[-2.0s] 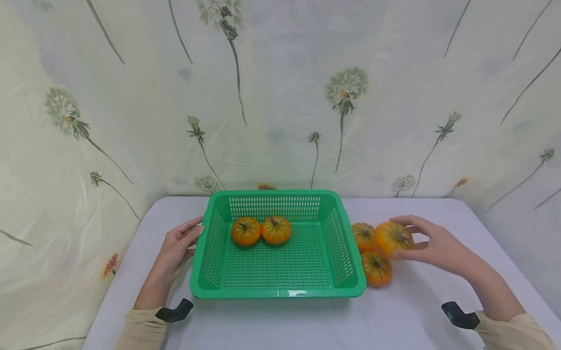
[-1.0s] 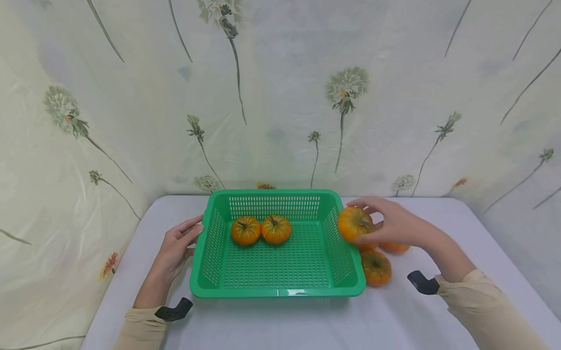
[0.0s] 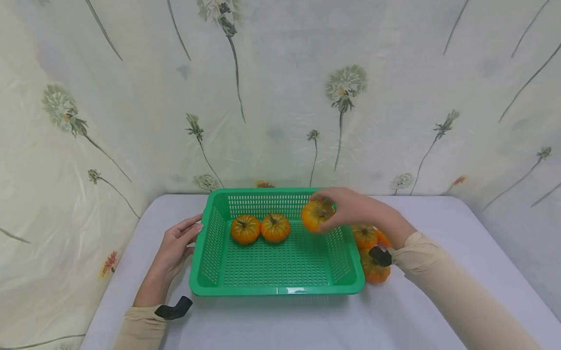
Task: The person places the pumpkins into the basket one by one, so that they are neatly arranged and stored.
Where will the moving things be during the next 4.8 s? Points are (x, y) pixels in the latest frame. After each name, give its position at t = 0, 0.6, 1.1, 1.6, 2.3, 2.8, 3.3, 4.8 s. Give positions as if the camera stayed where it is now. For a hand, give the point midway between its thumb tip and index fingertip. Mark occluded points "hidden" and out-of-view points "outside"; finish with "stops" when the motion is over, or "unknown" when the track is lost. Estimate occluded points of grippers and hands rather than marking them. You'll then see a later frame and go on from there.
small orange pumpkin: (317, 216) (307, 219) (305, 224) stops
right hand: (322, 214) (312, 217) (312, 222) (313, 226) (312, 222) (313, 213) (321, 206) (381, 215)

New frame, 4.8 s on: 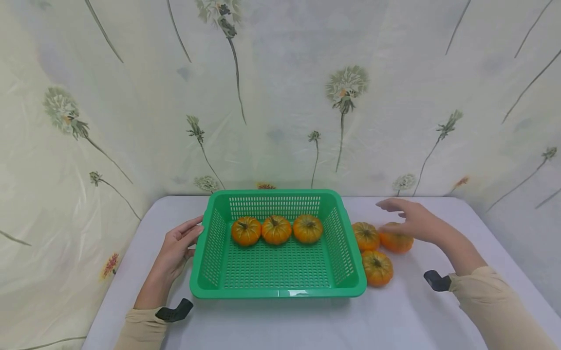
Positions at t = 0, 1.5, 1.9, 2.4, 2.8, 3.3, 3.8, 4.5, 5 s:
small orange pumpkin: (396, 239) (396, 237) (396, 237) (397, 238) (399, 234) (400, 225) (388, 217) (369, 211) (355, 211)
right hand: (383, 217) (402, 231) (402, 231) (402, 231) (405, 228) (406, 220) (395, 212) (377, 207) (363, 207)

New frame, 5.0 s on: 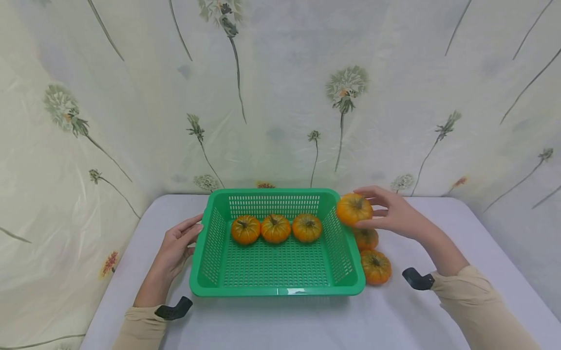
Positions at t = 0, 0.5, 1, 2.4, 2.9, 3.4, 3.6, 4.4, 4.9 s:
small orange pumpkin: (354, 210) (338, 212) (324, 216) (276, 233) (265, 245) (256, 252) (252, 255) (243, 264) (241, 263)
right hand: (362, 207) (346, 209) (332, 212) (284, 230) (274, 243) (265, 249) (262, 251) (255, 259) (253, 258)

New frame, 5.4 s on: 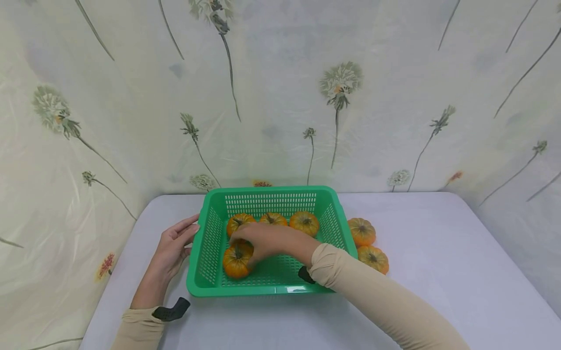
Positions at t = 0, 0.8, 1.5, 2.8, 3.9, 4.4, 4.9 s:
right hand: (251, 254) (256, 237) (283, 218) (344, 212) (362, 228) stops

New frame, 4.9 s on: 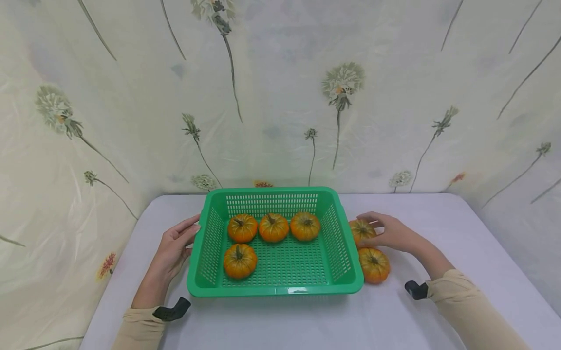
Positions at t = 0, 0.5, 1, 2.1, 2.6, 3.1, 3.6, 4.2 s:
small orange pumpkin: (362, 233) (363, 231) (365, 225) (363, 215) (358, 213) (349, 214) (339, 218) (325, 224)
right hand: (365, 229) (367, 226) (370, 221) (370, 211) (364, 210) (354, 211) (346, 215) (330, 221)

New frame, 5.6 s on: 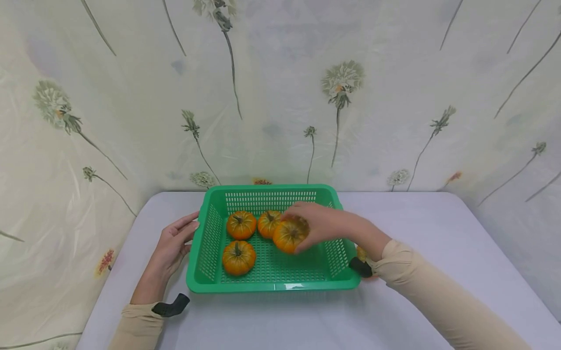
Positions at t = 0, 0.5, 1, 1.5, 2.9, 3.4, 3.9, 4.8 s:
small orange pumpkin: (290, 234) (282, 242) (278, 249) (275, 253) stops
right hand: (297, 235) (290, 243) (285, 247) (284, 252) (281, 253) (285, 241) (300, 229) (330, 221)

